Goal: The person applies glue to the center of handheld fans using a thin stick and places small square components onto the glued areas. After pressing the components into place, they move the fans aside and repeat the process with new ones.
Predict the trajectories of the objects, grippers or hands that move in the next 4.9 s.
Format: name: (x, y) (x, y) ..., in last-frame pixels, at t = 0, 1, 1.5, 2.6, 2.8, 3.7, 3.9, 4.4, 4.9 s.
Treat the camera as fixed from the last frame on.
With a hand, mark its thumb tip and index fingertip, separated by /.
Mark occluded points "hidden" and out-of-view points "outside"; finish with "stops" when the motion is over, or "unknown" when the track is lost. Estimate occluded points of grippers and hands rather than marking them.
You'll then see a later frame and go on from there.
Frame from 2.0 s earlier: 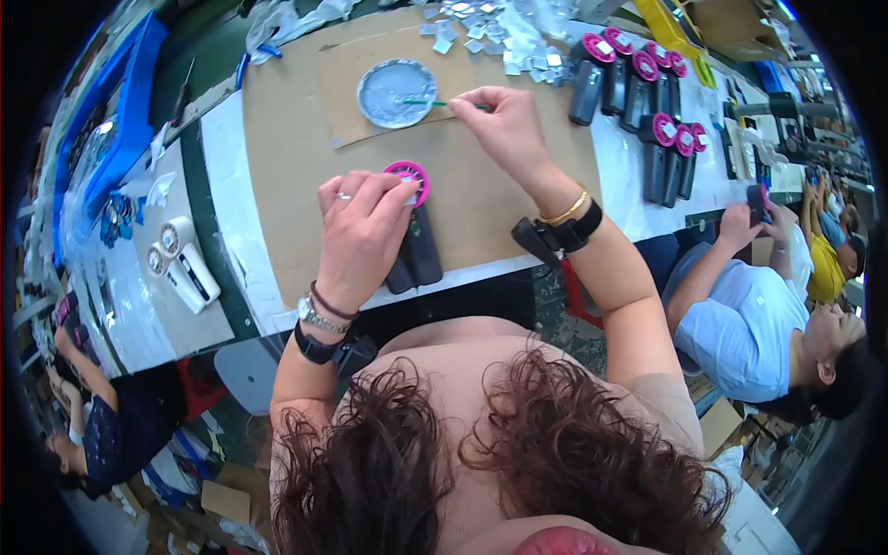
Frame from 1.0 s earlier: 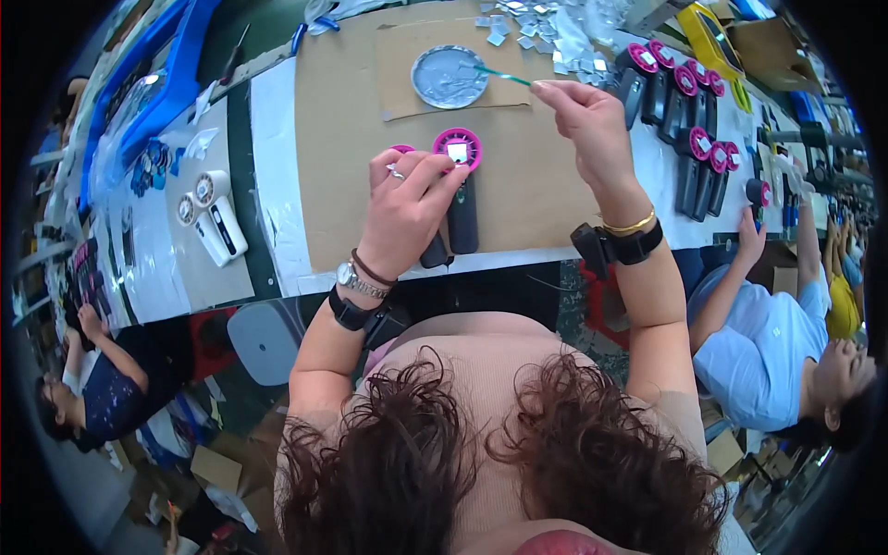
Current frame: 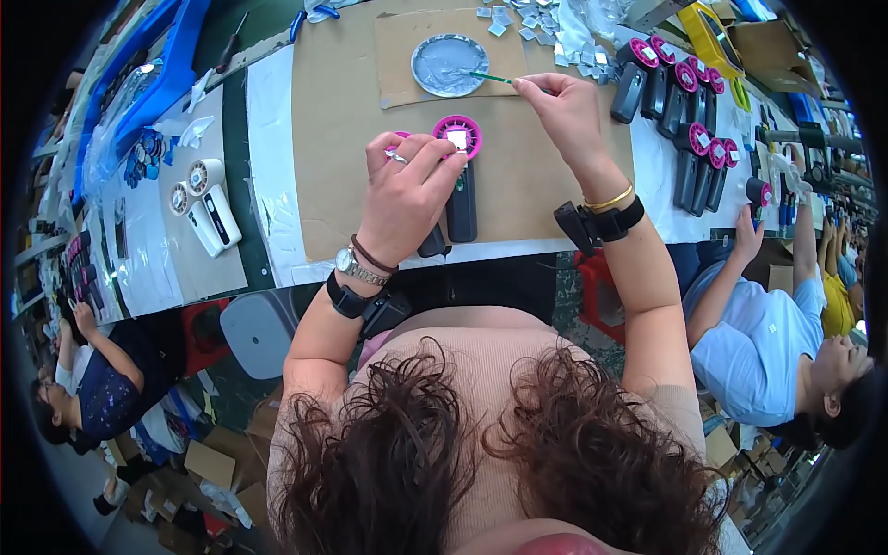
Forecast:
thin green glue stick: (493, 78) (508, 56) (521, 58) (491, 160) (490, 159) (491, 174) (500, 169) (504, 84) (496, 72)
black handheld fan with pink head: (431, 239) (431, 239) (431, 239) (431, 239) (431, 239) (431, 239) (431, 239) (417, 196) (416, 197)
left hand: (453, 171)/(462, 159) (451, 172)/(463, 157) (451, 170)/(462, 155) (446, 173)/(455, 161) (447, 173)/(456, 162) (446, 160)/(435, 152) (446, 165)/(433, 153) (403, 163)/(399, 141) (409, 177)/(414, 157)
right hand: (513, 81)/(515, 80) (543, 69)/(531, 67) (569, 76)/(550, 72) (521, 175)/(520, 162) (516, 180)/(511, 166) (531, 198)/(520, 187) (532, 192)/(530, 177) (540, 93)/(534, 88) (517, 74)/(520, 73)

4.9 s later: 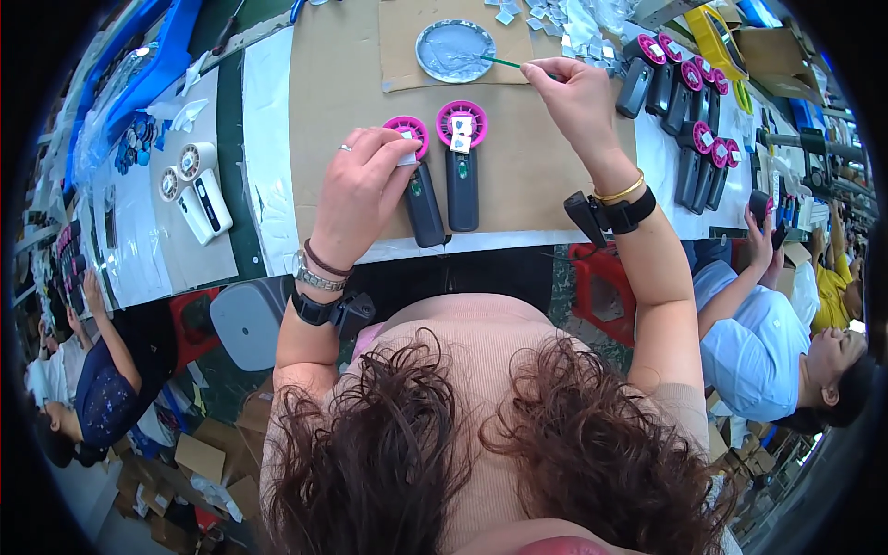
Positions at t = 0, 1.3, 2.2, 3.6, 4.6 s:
thin green glue stick: (501, 61) (507, 63) (436, 143) (488, 87) (488, 87)
black handheld fan with pink head: (416, 185) (415, 171) (410, 174) (424, 166) (432, 179)
left hand: (409, 163)/(415, 143) (403, 157)/(410, 140) (398, 159)/(402, 143) (399, 141)/(391, 137) (422, 147)/(412, 132)
right hand: (522, 65)/(525, 64) (553, 87)/(537, 83) (482, 173)/(469, 159) (515, 25)/(503, 9) (550, 92)/(546, 83)

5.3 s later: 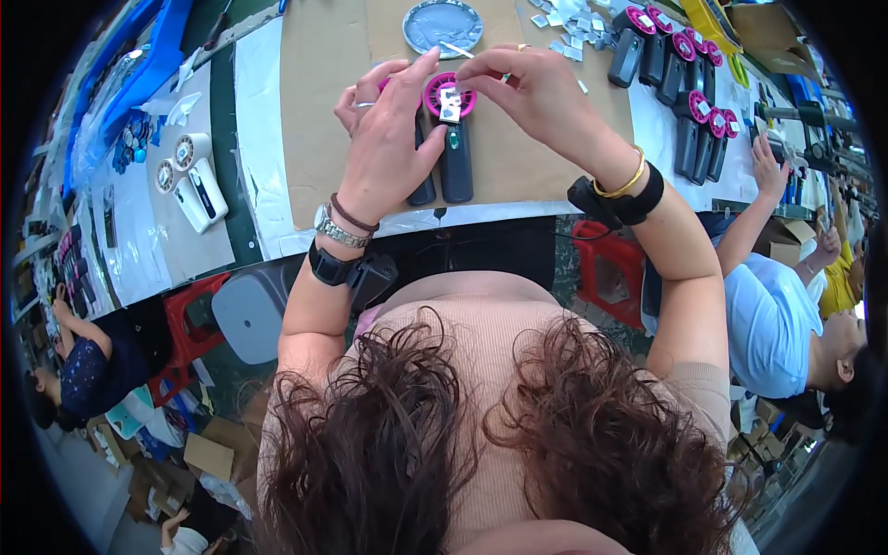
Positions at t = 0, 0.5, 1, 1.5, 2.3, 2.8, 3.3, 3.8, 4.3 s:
black handheld fan with pink head: (418, 166) (418, 166) (418, 166) (418, 166) (418, 166) (401, 147) (405, 145) (411, 148) (409, 116)
small square component: (581, 87) (581, 87) (581, 87) (581, 87) (501, 71) (399, 93) (405, 102) (404, 104) hidden
left hand: (440, 126)/(443, 55) (440, 123)/(444, 53) (443, 123)/(446, 56) (441, 117)/(447, 56) (398, 134)/(372, 67) (403, 127)/(372, 63) (402, 130)/(376, 64) (416, 132)/(403, 61) (449, 117)/(449, 52)
right hand: (472, 80)/(462, 69) (461, 87)/(452, 78) (455, 89)/(456, 85) (453, 90)/(469, 84) (520, 70)/(518, 57) (401, 84)/(401, 76) (407, 93)/(419, 86) (460, 127)/(477, 103) (465, 105)/(465, 88)

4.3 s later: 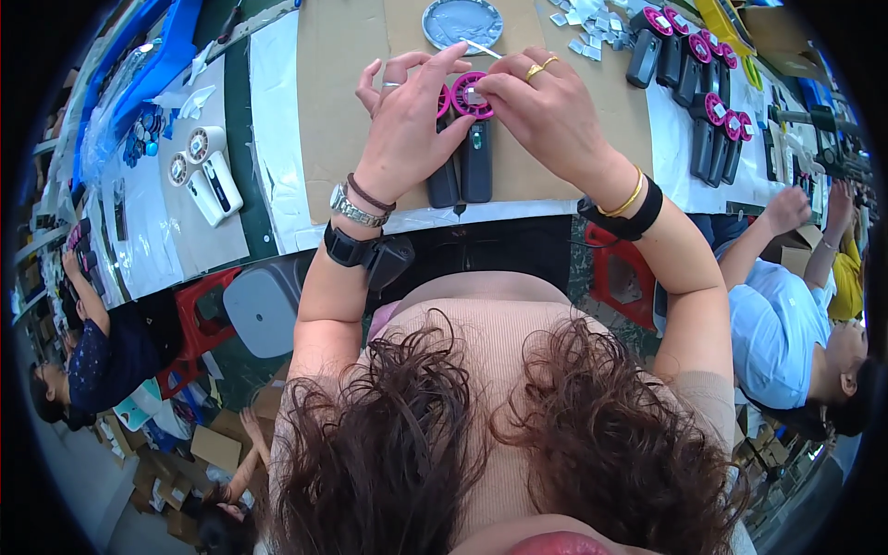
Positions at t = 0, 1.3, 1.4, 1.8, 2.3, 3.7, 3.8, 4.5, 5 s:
black handheld fan with pink head: (476, 140) (504, 162) (515, 174) (543, 212) (523, 211) (524, 180) stops
black handheld fan with pink head: (441, 171) (441, 171) (441, 171) (441, 171) (441, 171) (437, 148) (436, 148) (438, 150) (438, 160)
left hand: (469, 113)/(471, 47) (499, 148)/(515, 77) (512, 160)/(533, 94) (552, 230)/(554, 116) (542, 214)/(525, 112) (416, 123)/(395, 59) (418, 123)/(397, 58) (428, 129)/(409, 61) (442, 159)/(399, 69)
right hand: (487, 101)/(487, 84) (504, 144)/(523, 80) (511, 154)/(517, 92) (533, 212)/(542, 134) (523, 194)/(524, 131) (437, 102)/(430, 88) (437, 103)/(430, 89) (440, 109)/(431, 93) (436, 131)/(444, 70)

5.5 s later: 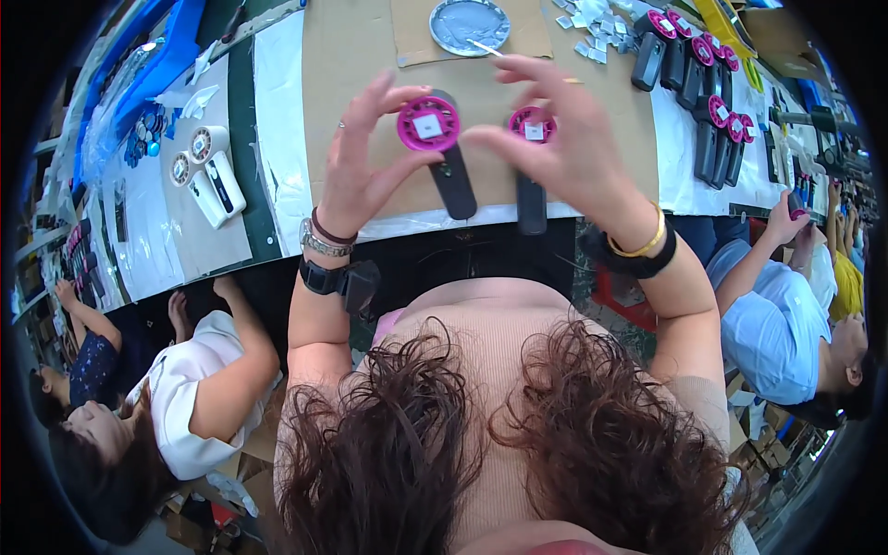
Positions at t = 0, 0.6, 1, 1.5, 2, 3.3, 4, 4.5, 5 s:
thin green glue stick: (493, 51) (493, 51) (497, 47) (503, 46) (519, 32) (500, 32) (522, 16) (509, 83) (485, 122)
black handheld fan with pink head: (531, 173) (531, 173) (476, 158) (473, 158) (467, 148) (465, 151) stops
black handheld fan with pink head: (443, 158) (420, 151) (423, 188) stops
left hand: (440, 161)/(396, 74) (425, 133)/(409, 64) (472, 134)/(471, 75) (473, 140)/(475, 78) (467, 133)/(449, 52) (466, 133)/(437, 54) (468, 132)/(437, 54) (463, 130)/(429, 53) (465, 130)/(428, 51)
right hand: (484, 130)/(500, 67) (501, 118)/(513, 73) (512, 62)/(522, 52) (522, 52)/(524, 52) (538, 38)/(535, 36) (524, 41)/(520, 44) (559, 32)/(543, 35) (557, 100)/(545, 100) (530, 144)/(520, 129)

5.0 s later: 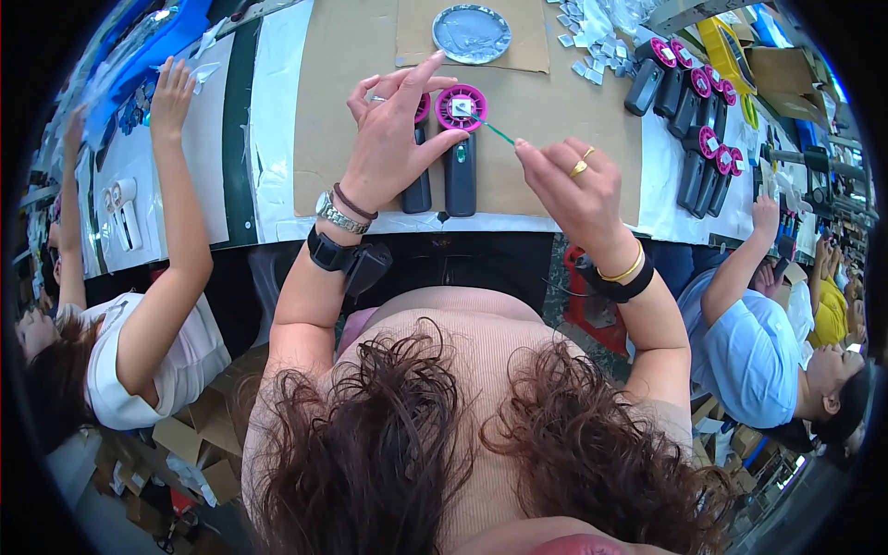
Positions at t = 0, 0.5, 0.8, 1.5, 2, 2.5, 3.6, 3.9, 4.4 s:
thin green glue stick: (494, 129) (496, 134) (502, 132) (525, 95) (522, 56) (512, 52) (528, 34) (525, 44) (517, 59)
black handheld fan with pink head: (416, 186) (416, 186) (416, 186) (416, 186) (420, 148) stops
left hand: (468, 136)/(446, 55) (467, 138)/(445, 56) (467, 139)/(446, 58) (466, 138)/(447, 59) (412, 124)/(393, 58) (411, 128)/(397, 62) (415, 126)/(397, 62) (414, 126)/(395, 62) (410, 125)/(388, 61)
right hand: (530, 156)/(524, 140) (537, 171)/(520, 155) (533, 160)/(530, 148) (560, 119)/(555, 111) (542, 61)/(543, 60) (539, 60)/(534, 64) (558, 51)/(550, 55) (550, 57)/(545, 59) (551, 83)/(543, 73)

